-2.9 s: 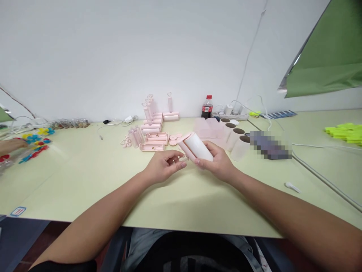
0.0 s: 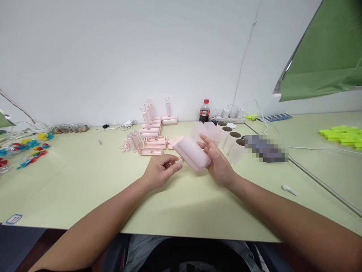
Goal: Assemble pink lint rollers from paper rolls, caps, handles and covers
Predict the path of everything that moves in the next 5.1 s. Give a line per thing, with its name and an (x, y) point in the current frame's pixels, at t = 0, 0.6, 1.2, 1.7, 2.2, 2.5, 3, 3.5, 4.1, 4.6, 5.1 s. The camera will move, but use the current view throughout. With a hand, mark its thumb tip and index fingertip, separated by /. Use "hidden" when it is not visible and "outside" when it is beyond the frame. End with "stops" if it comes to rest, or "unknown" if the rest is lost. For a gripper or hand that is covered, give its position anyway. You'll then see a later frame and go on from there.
pink lint roller with clear handle: (190, 155) (168, 138) (154, 140) (166, 136) (167, 139) (168, 132) (185, 130) (195, 121) (185, 118) (171, 116) (170, 117)
translucent pink roller cover: (193, 151) (167, 132) (147, 133) (161, 129) (165, 134) (166, 126) (184, 123) (195, 114) (187, 120) (171, 118) (170, 119)
left hand: (181, 164)/(178, 163) (176, 150)/(170, 150) (156, 141)/(164, 137) (166, 159)/(175, 136) (151, 130)/(159, 131) (168, 136)/(156, 123) (177, 133)/(169, 114) (181, 162)/(187, 151) (184, 118)/(186, 114) (174, 111)/(171, 109) (172, 107)/(169, 104)
right hand: (206, 148)/(198, 136) (180, 190)/(178, 185) (182, 174)/(190, 185) (181, 174)/(183, 184) (185, 173)/(189, 185) (184, 171)/(188, 184) (182, 175)/(186, 187) (189, 163)/(190, 178) (189, 168)/(182, 167) (183, 181)/(176, 179) (184, 186)/(177, 183)

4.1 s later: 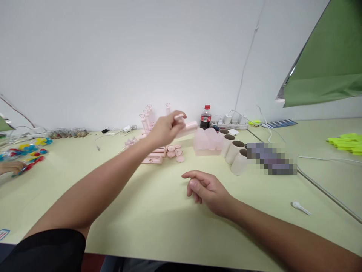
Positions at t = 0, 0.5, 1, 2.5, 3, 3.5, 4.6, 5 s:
pink lint roller with clear handle: (184, 126) (170, 122) stops
translucent pink roller cover: (187, 128) (171, 125) stops
bunch of pink ring plugs: (120, 156) (120, 156) (120, 156) (120, 156) (123, 154) (123, 155) (129, 162) (129, 163)
left hand: (183, 126)/(186, 122) (174, 117)/(171, 114) (172, 112)/(169, 109) (115, 142)/(112, 143) (126, 136)/(129, 142) (123, 139)/(129, 148) (119, 147)/(121, 150) (129, 140)/(127, 135)
right hand: (189, 181)/(181, 178) (182, 194)/(175, 190) (183, 199)/(176, 195) (183, 194)/(179, 194) (184, 192)/(180, 192) (184, 193)/(181, 192) (190, 180)/(185, 178) (184, 194)/(181, 196)

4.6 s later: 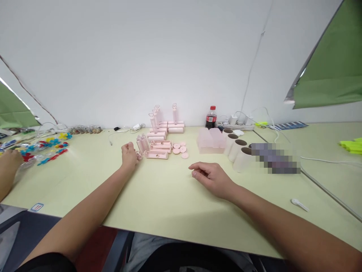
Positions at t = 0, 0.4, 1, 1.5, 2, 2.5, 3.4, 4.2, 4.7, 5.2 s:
white paper roll: (242, 159) (242, 159) (242, 159) (242, 159) (243, 159) (205, 166) (201, 171) (205, 166) (207, 170) (207, 170)
round pink roll cap: (184, 155) (184, 155) (184, 155) (184, 155) (186, 158) (186, 166) (193, 161) (199, 160) (203, 156) (204, 155)
left hand: (129, 142)/(131, 145) (139, 135)/(137, 131) (185, 169)/(186, 166) (179, 164)/(179, 164) (190, 166)/(186, 165) (190, 168)/(182, 167) (194, 165)/(194, 152) (197, 172)/(196, 148) (183, 160)/(182, 151) (184, 165)/(185, 158)
right hand: (192, 173)/(188, 172) (186, 186)/(184, 188) (195, 167)/(193, 169) (236, 144)/(244, 134) (240, 156)/(255, 158) (206, 167)/(215, 167) (196, 173)/(196, 165) (199, 166)/(199, 161) (202, 160)/(201, 150) (203, 159)/(202, 156)

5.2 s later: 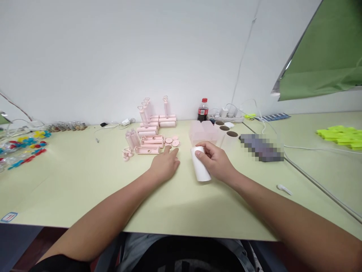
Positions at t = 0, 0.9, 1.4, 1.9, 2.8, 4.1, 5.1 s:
white paper roll: (201, 164) (202, 155) (198, 149) (197, 152) (196, 150) (199, 152) (198, 152)
round pink roll cap: (197, 149) (208, 141) (214, 150) (212, 153) (211, 153) (209, 148) (207, 148)
round pink roll cap: (168, 147) (173, 147) (177, 147) (180, 152) (182, 147) (187, 158) (187, 159)
pink roller frame: (147, 150) (147, 150) (147, 150) (147, 150) (147, 150) (152, 151) (155, 153)
left hand: (178, 160)/(178, 153) (183, 161)/(173, 163) (180, 151)/(174, 147) (181, 154)/(179, 145) (180, 152)/(172, 135) (151, 151)/(155, 151) (161, 154)/(160, 157)
right hand: (196, 153)/(196, 150) (205, 144)/(206, 145) (207, 153)/(207, 145) (204, 153)/(205, 147) (203, 149)/(201, 146) (208, 141)/(195, 146) (207, 141)/(194, 148)

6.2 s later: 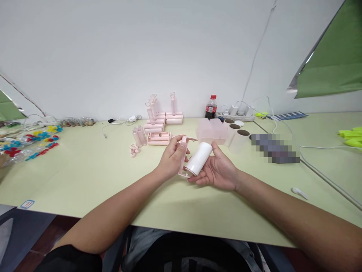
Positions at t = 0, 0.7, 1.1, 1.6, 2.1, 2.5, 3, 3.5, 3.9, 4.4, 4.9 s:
white paper roll: (199, 159) (198, 163) (198, 166) (198, 168) (195, 169) (193, 171) (193, 172) (204, 158) (205, 157) (209, 156) (208, 156)
pink roller frame: (184, 156) (189, 155) (189, 158) (190, 159) (189, 160) (190, 161) (191, 163) (197, 151) (197, 152) (205, 161) (204, 162)
left hand: (187, 142)/(186, 137) (191, 152)/(190, 139) (197, 162)/(196, 149) (198, 163)/(195, 152) (196, 163)/(194, 152) (194, 165)/(196, 155) (193, 165)/(197, 156) (196, 161)/(197, 151) (200, 163)/(195, 160) (143, 129)/(141, 126) (138, 136)/(135, 134)
right hand: (211, 143)/(184, 158) (206, 145)/(184, 154) (203, 153)/(187, 160) (201, 155)/(190, 162) (201, 155)/(186, 164) (200, 158)/(183, 170) (201, 162)/(184, 173) (216, 145)/(190, 152) (197, 155)/(197, 150) (203, 155)/(206, 150) (206, 153)/(208, 147)

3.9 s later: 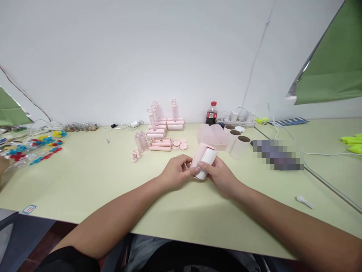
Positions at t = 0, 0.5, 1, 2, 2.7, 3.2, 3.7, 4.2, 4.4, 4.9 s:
pink roller frame: (199, 158) (206, 167) (205, 168) (201, 161) stops
clear pink handle tube: (139, 143) (138, 145) (137, 148) (214, 168) (208, 168) (197, 170) (197, 176) stops
pink handle plug with hanging ring: hidden hidden hidden hidden (146, 150) (188, 166) (186, 175) stops
left hand: (201, 169)/(196, 167) (144, 135)/(143, 132) (140, 141)/(136, 140) (142, 150)/(147, 146) (149, 151)/(148, 153) (188, 161)/(184, 163) (188, 177)/(181, 184) stops
right hand: (198, 161)/(198, 156) (205, 161)/(207, 156) (207, 159)/(209, 153) (208, 169)/(206, 168) (201, 173)/(201, 170) (195, 174)/(193, 173) (194, 181)/(191, 174) (193, 183)/(190, 177) (193, 182)/(190, 178) (196, 181)/(191, 173)

